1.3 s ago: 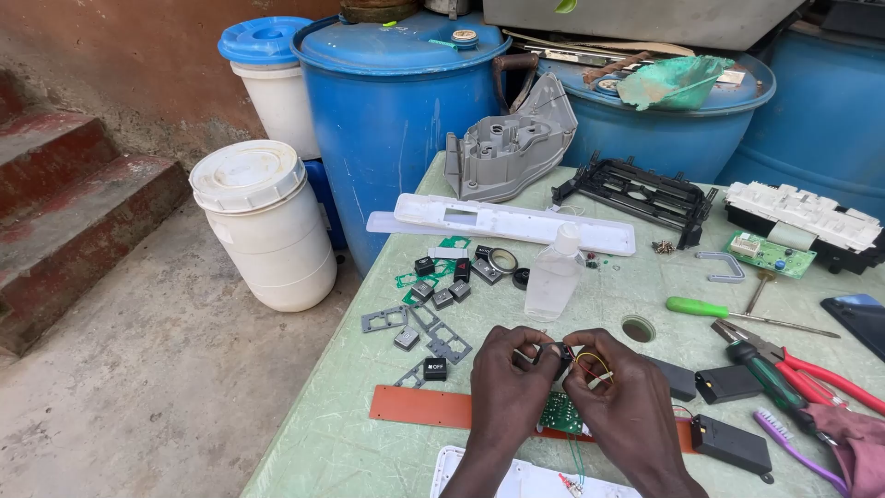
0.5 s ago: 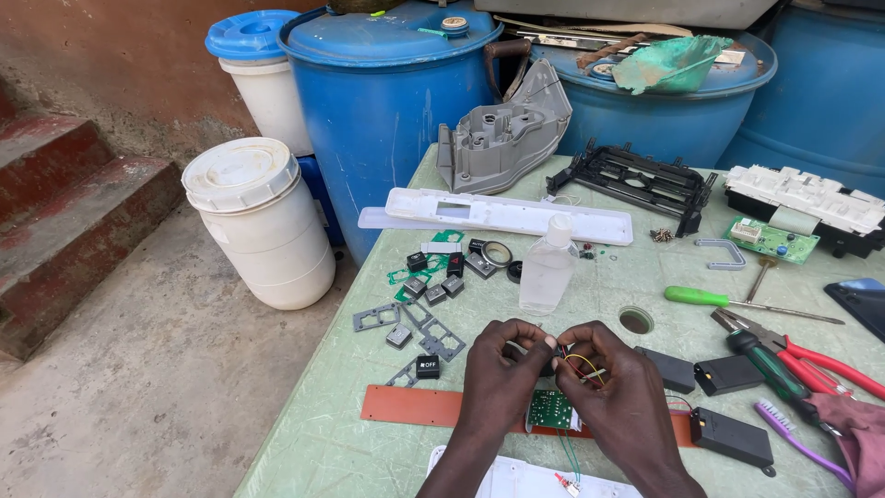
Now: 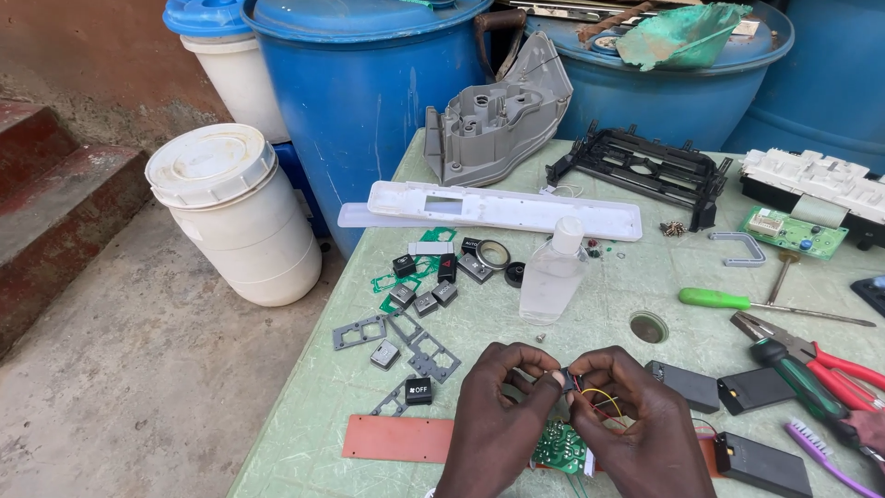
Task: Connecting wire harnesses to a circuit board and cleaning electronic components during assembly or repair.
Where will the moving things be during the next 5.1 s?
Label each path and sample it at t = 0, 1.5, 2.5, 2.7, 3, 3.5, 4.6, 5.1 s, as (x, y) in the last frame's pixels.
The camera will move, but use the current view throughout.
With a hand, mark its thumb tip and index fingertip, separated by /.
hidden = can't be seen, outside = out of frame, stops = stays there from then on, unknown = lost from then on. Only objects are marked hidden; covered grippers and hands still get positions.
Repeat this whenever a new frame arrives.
black battery with gold terminals: (684, 386) (684, 386) (684, 386) (684, 386) (684, 386) (688, 380) (742, 383) (745, 395)
left hand: (555, 381)/(561, 372) (556, 372)/(564, 369) (560, 367)/(565, 370) (560, 369)/(563, 374) (561, 371)/(567, 375) (598, 367)/(603, 340) (737, 416)/(736, 390) (725, 419)/(735, 398)
right hand: (574, 404)/(568, 376) (573, 407)/(574, 375) (568, 404)/(578, 373) (567, 404)/(572, 368) (701, 359)/(689, 340) (687, 406)/(674, 359) (739, 416)/(726, 371) (728, 419)/(730, 385)

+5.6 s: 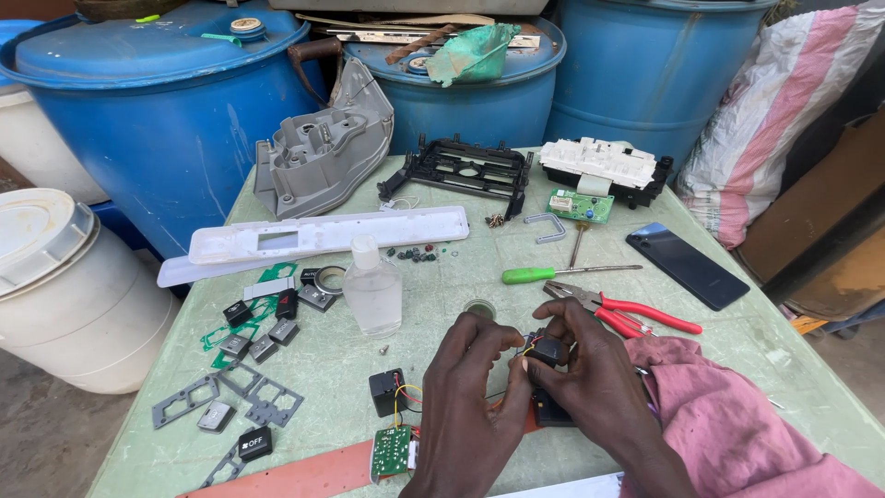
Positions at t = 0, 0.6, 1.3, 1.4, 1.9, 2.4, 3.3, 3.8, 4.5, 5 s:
black battery with gold terminals: (545, 350) (519, 374) (514, 369) (508, 367) (513, 374) (512, 379) (503, 374) (504, 376) (500, 369) (508, 380)
pink cloth: (733, 426) (733, 426) (733, 426) (733, 426) outside outside outside outside (807, 402) (807, 402)
left hand: (519, 362)/(525, 344) (531, 404)/(510, 349) (510, 385)/(519, 350) (506, 382)/(514, 349) (501, 391)/(525, 359) (520, 388)/(531, 362) (504, 385)/(512, 361) (507, 386)/(516, 360) (500, 379)/(501, 350) (515, 390)/(516, 365)
right hand: (528, 362)/(532, 321) (516, 344)/(527, 344) (539, 359)/(528, 359) (549, 346)/(536, 333) (758, 414)/(735, 405) (702, 378)/(683, 372) (842, 466)/(821, 413) outside outside outside

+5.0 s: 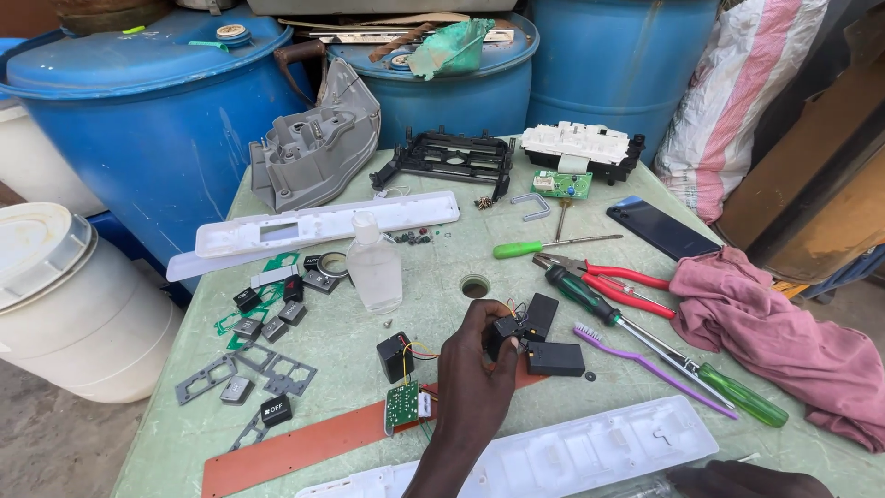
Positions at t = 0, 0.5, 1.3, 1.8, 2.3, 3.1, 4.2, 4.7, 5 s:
thin clear-handled screwdriver: (661, 490) (647, 426) (520, 357) (517, 355) (516, 350) (509, 338) stops
right hand: outside/(674, 470) (711, 461)/(643, 449) (527, 373)/(499, 371) (529, 373)/(503, 373) (524, 365)/(496, 367) (512, 348)/(503, 369) (512, 343)/(510, 375) (512, 345)/(501, 371) (512, 344)/(510, 374)

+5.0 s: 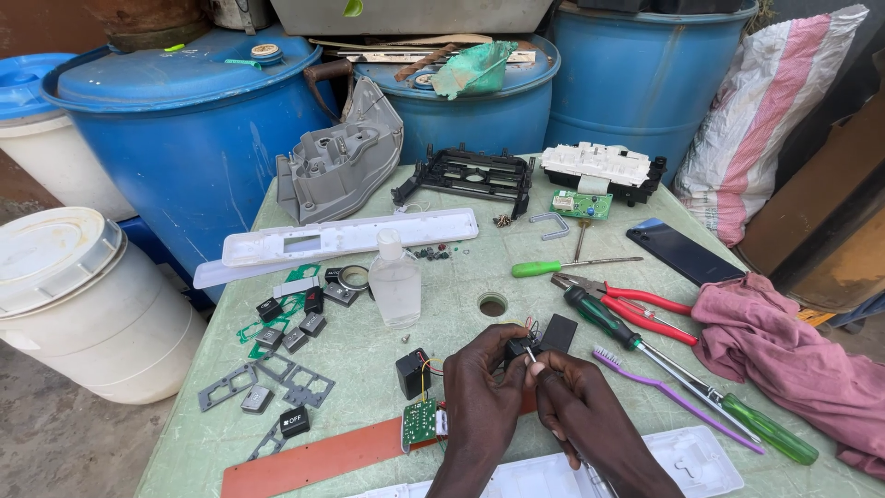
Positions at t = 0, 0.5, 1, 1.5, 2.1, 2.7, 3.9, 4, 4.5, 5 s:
thin clear-handled screwdriver: (534, 360) (530, 360) (538, 345) (553, 355) (621, 331) (621, 309) (655, 372) stops
clear plastic bottle with white cap: (394, 282) (394, 282) (394, 282) (394, 282) (394, 282) (394, 282) (394, 282) (394, 282) (521, 216) (632, 356)
left hand: (522, 360)/(532, 334) (519, 359)/(531, 331) (522, 359)/(533, 334) (526, 361)/(534, 337) (528, 361)/(516, 322) (526, 365)/(515, 331) (524, 362)/(515, 327) (523, 363)/(514, 326) (525, 361)/(516, 328) (528, 361)/(518, 333)
right hand: (533, 365)/(530, 395) (530, 363)/(521, 390) (538, 355)/(536, 385) (533, 356)/(527, 354) (555, 290)/(555, 299) (608, 317)/(624, 331) (538, 310)/(530, 273) (455, 282)/(452, 220) (512, 206)/(511, 120) (585, 351)/(539, 295)

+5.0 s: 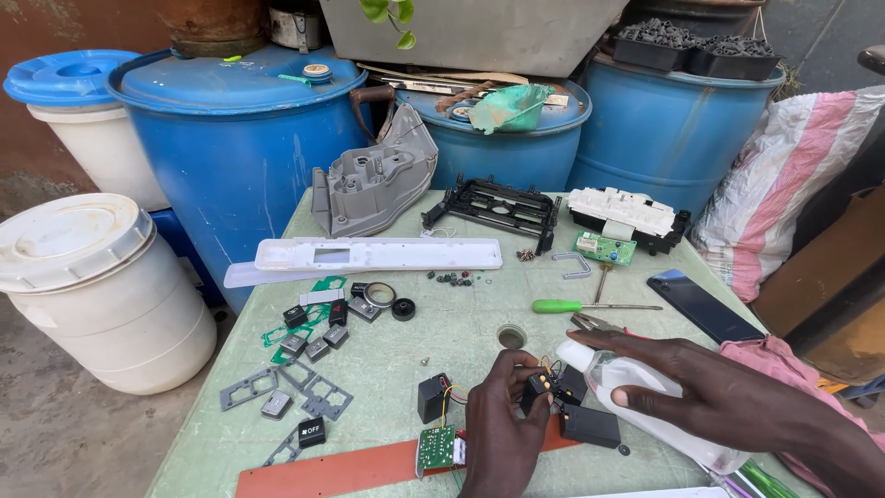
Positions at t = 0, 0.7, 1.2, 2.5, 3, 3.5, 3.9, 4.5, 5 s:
thin clear-handled screwdriver: (674, 430) (674, 430) (674, 430) (674, 430) (674, 430) (674, 430) (656, 421) (663, 393) (600, 369)
clear plastic bottle with white cap: (657, 405) (638, 411) (639, 410) (611, 313) (487, 273) stops
right hand: (612, 395)/(568, 334) (601, 403)/(562, 355) (601, 401)/(563, 355) (608, 306)/(585, 273) (482, 276)/(476, 240) (528, 284)/(527, 225) (679, 440)/(696, 460) (688, 420)/(682, 425) (603, 380)/(596, 361)

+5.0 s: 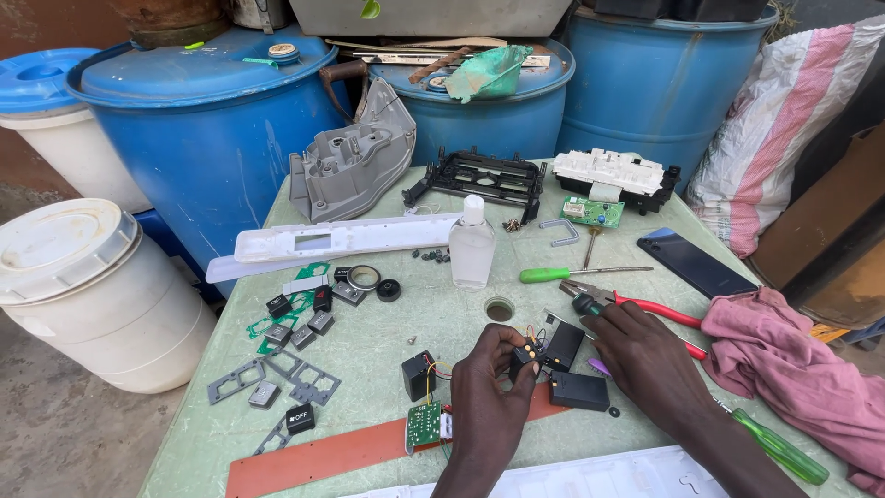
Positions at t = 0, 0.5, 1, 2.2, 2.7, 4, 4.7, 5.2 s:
thin clear-handled screwdriver: (581, 332) (592, 366) stops
purple toothbrush: (602, 367) (635, 381) (666, 369) (574, 392) (562, 397) (572, 396) (570, 405) (563, 409)
right hand: (593, 343)/(586, 325) (629, 386)/(626, 374) (659, 368)/(658, 352) (605, 421)/(598, 376) (601, 444)/(588, 391) (590, 435)/(588, 388) (591, 449)/(582, 396) (596, 455)/(577, 400)

